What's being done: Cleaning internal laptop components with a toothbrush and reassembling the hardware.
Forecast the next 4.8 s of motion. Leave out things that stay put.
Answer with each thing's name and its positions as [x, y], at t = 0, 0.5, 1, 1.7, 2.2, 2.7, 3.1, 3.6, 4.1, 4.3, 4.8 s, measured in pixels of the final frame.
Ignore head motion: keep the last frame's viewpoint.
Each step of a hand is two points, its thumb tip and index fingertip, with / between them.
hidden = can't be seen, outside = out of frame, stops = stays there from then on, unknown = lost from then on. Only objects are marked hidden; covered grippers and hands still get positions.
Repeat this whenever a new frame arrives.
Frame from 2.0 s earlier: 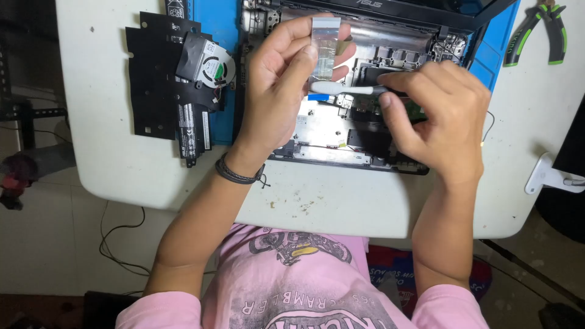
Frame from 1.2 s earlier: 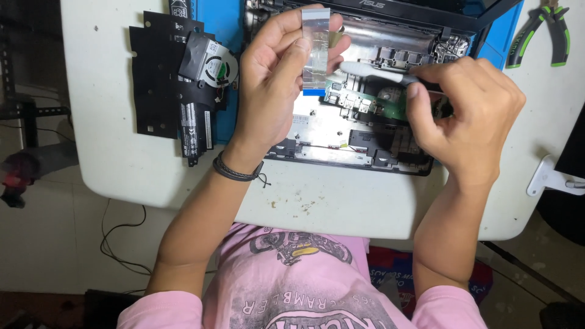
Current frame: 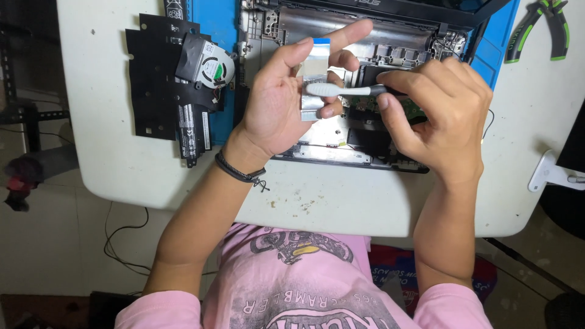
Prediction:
grey and white toothbrush: [380, 90] [423, 50] [384, 59] [379, 49] [383, 49] [372, 50] stops
silver ribbon cable with blue tab: [314, 78] [316, 87] [305, 79] [331, 98] [346, 108] [353, 117] [352, 138] [333, 113] [335, 104] [325, 90] [299, 70]
green L-shaped circuit board: [375, 104] [375, 104] [375, 104] [375, 104] [375, 104] [368, 103] [401, 91] [436, 90] [422, 91] [390, 113] [343, 132]
left hand: [310, 43]/[365, 27] [327, 58]/[369, 38] [316, 51]/[355, 36] [359, 101]/[380, 62] [352, 109]/[368, 87] [372, 98]/[379, 95] [387, 103]/[395, 81] [379, 112]/[380, 83] [373, 106]/[378, 98] [365, 89]/[371, 69] [276, 34]/[332, 26]
right hand: [385, 87]/[385, 84] [433, 54]/[429, 59] [395, 47]/[384, 35] [456, 57]/[438, 35] [475, 65]/[461, 66] [371, 108]/[387, 87] [412, 99]/[419, 81] [479, 60]/[435, 55] [437, 113]/[414, 74] [399, 137]/[399, 99] [361, 130]/[346, 116]

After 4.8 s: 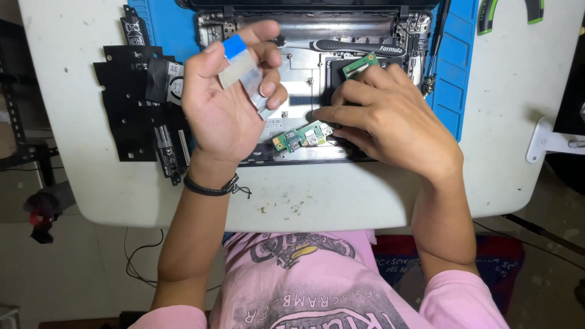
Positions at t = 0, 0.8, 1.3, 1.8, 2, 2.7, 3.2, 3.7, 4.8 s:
silver ribbon cable with blue tab: [250, 78] [271, 86] [290, 91] [337, 72] [413, 22] [366, 42] [367, 59] [413, 33] [419, 23]
green L-shaped circuit board: [318, 130] [315, 111] [358, 74] [358, 74] [358, 74] [350, 104] [345, 107] [348, 102] [362, 98]
left hand: [218, 47]/[276, 30] [246, 57]/[307, 39] [262, 69]/[316, 40] [272, 91]/[314, 16] [335, 102]/[326, 46] [341, 99]/[339, 87] [320, 80]/[321, 92] [348, 109]/[336, 83] [341, 109]/[345, 93]
right hand: [333, 126]/[315, 114] [312, 127]/[311, 101] [308, 114]/[307, 100] [344, 84]/[347, 79] [413, 34]/[428, 39] [362, 63]/[379, 52] [338, 82]/[347, 61] [391, 41]/[381, 36] [411, 31]/[407, 31]

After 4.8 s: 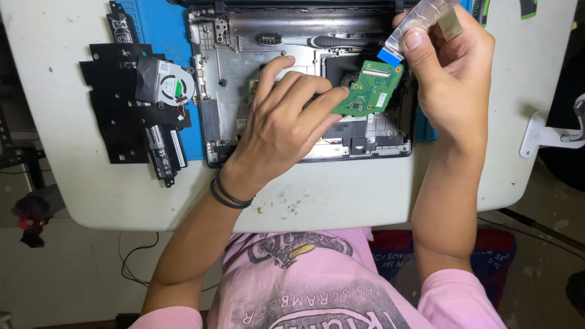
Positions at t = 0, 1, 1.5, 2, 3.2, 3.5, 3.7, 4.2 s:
silver ribbon cable with blue tab: [416, 20] [410, 36] [413, 35] [413, 36] [422, 30] [416, 42] [415, 44] [423, 39]
left hand: [337, 108]/[341, 92] [336, 110]/[342, 96] [334, 95]/[342, 96] [338, 93]/[344, 94] [331, 86]/[339, 90] stops
right hand: [408, 28]/[403, 28] [396, 46]/[392, 57] [399, 48]/[394, 55] [398, 44]/[394, 58] [398, 41]/[397, 49] [393, 51]/[390, 63] [394, 49]/[390, 60] [396, 48]/[394, 55]

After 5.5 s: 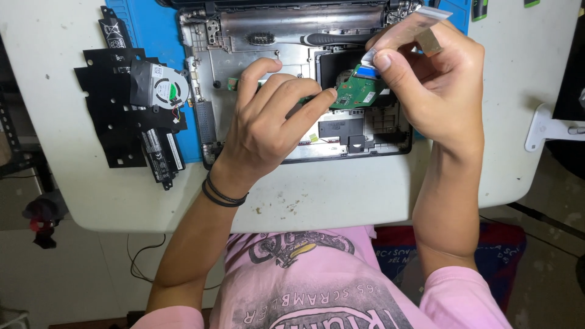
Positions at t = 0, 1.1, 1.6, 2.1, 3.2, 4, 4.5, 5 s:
silver ribbon cable with blue tab: [400, 35] [378, 18] [384, 23] [382, 22] [400, 43] [394, 26] stops
left hand: [319, 83]/[330, 92] [324, 87]/[329, 85] [317, 81]/[328, 88] [322, 83]/[332, 87] [322, 81]/[329, 89] [339, 106]/[337, 97] [333, 97]/[335, 97] [327, 85]/[334, 95]
right hand: [377, 48]/[377, 57] [380, 41]/[359, 35] [373, 51]/[362, 51] [375, 47]/[359, 40] [383, 47]/[378, 53] [385, 47]/[388, 59] [383, 46]/[389, 54] [382, 48]/[392, 55]

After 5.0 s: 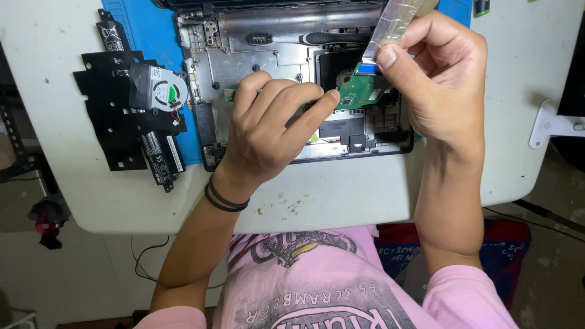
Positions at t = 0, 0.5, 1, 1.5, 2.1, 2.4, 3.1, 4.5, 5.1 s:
silver ribbon cable with blue tab: [392, 26] [404, 25] [409, 25] [399, 28] [395, 26] [398, 23] [400, 38] [379, 20] [370, 107]
green L-shaped circuit board: [353, 95] [356, 94] [356, 94] [354, 95] [353, 95] [355, 94] [351, 92] [355, 96] [311, 87]
left hand: [325, 85]/[332, 95] [325, 86]/[334, 96] [323, 87]/[335, 96] [322, 88]/[334, 95] [328, 89]/[335, 97] [332, 92]/[336, 93] [326, 87]/[332, 95] [322, 146]/[318, 112] [295, 91]/[305, 91]
right hand: [380, 47]/[390, 54] [392, 46]/[400, 52] [394, 47]/[404, 54] [383, 48]/[405, 63] [380, 46]/[392, 62] [391, 47]/[397, 51] [377, 53]/[378, 49] [403, 97]/[386, 58] [383, 60]/[384, 24]

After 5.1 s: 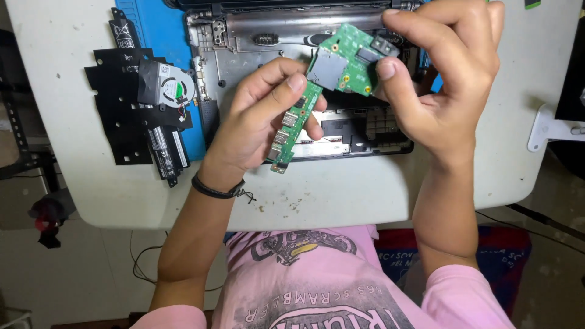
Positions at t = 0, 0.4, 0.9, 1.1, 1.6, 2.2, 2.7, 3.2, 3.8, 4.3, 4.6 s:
silver ribbon cable with blue tab: [374, 102] [369, 143] [330, 129] [337, 140] [302, 181] [340, 127] [338, 138] [350, 121] [356, 122] [350, 121] [356, 132]
green L-shaped circuit board: [317, 82] [327, 112] [343, 45] [339, 58] [338, 117] [413, 97] [402, 114] [411, 96] [406, 98] [400, 115] [404, 98]
thin black antenna wire: hidden hidden hidden hidden hidden hidden hidden [495, 37] [485, 32] [393, 59] [412, 81]
left hand: [302, 85]/[311, 86] [303, 90]/[329, 109] [317, 104]/[336, 70] [325, 99]/[335, 77] [341, 127]/[321, 143] [348, 130]/[360, 118] [341, 131]/[359, 127] [355, 115]/[369, 110] [358, 116]/[374, 110] [361, 122]/[370, 112] [364, 141]/[375, 112]
right hand: [387, 55]/[388, 22] [365, 92]/[355, 82] [379, 70]/[389, 56] [374, 82]/[383, 64] [341, 99]/[334, 83] [428, 73]/[436, 75] [410, 78]/[422, 108] [420, 53]/[431, 80] [418, 58]/[427, 73] [411, 69]/[401, 62] [421, 57]/[430, 40]

